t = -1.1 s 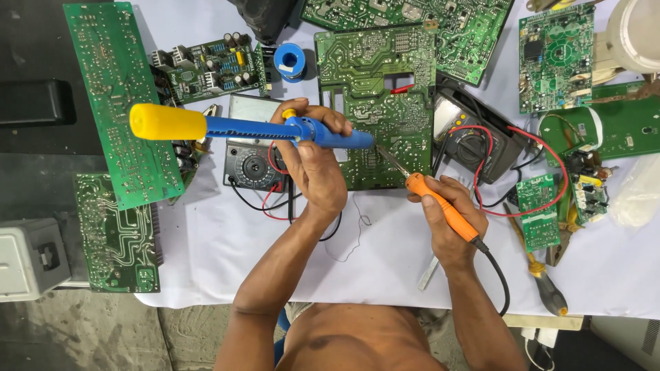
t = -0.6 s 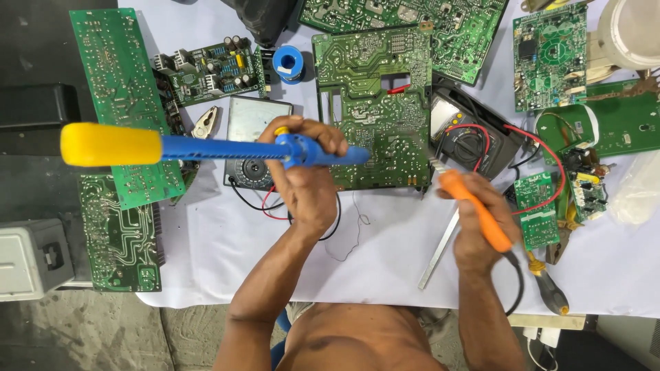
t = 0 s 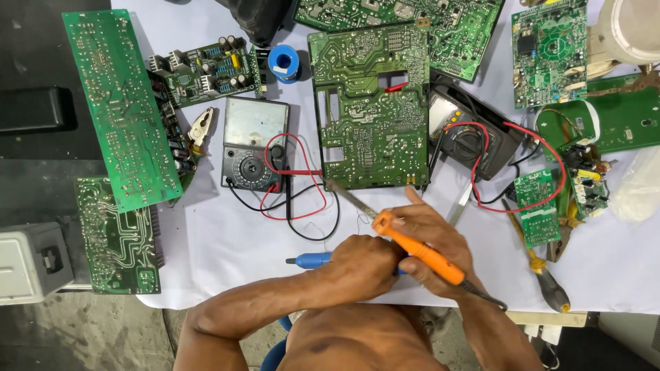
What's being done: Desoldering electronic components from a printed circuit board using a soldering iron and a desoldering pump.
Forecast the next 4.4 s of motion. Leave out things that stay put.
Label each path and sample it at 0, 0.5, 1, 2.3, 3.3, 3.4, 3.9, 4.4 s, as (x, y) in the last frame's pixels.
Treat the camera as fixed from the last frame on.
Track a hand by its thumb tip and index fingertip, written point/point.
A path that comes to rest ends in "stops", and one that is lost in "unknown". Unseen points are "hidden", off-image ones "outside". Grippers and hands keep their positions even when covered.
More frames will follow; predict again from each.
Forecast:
blue and yellow desoldering pump: (356, 264) (263, 134) (259, 136) (389, 189) (237, 159) (273, 137) (356, 265) (238, 130)
orange soldering iron: (410, 244) (432, 198) (432, 198) (479, 204) (467, 205) (544, 209) (418, 237) (428, 205)
left hand: (394, 267)/(393, 257) (299, 170)/(311, 120) (284, 156)/(290, 105) (356, 222)/(353, 193) (266, 167)/(280, 124) (332, 200)/(313, 142) (393, 278)/(392, 261) (260, 156)/(285, 118)
right hand: (408, 264)/(397, 224) (424, 196)/(427, 179) (421, 195)/(424, 179) (462, 202)/(465, 181) (467, 207)/(468, 185) (544, 232)/(553, 199) (421, 261)/(406, 222) (418, 205)/(421, 188)

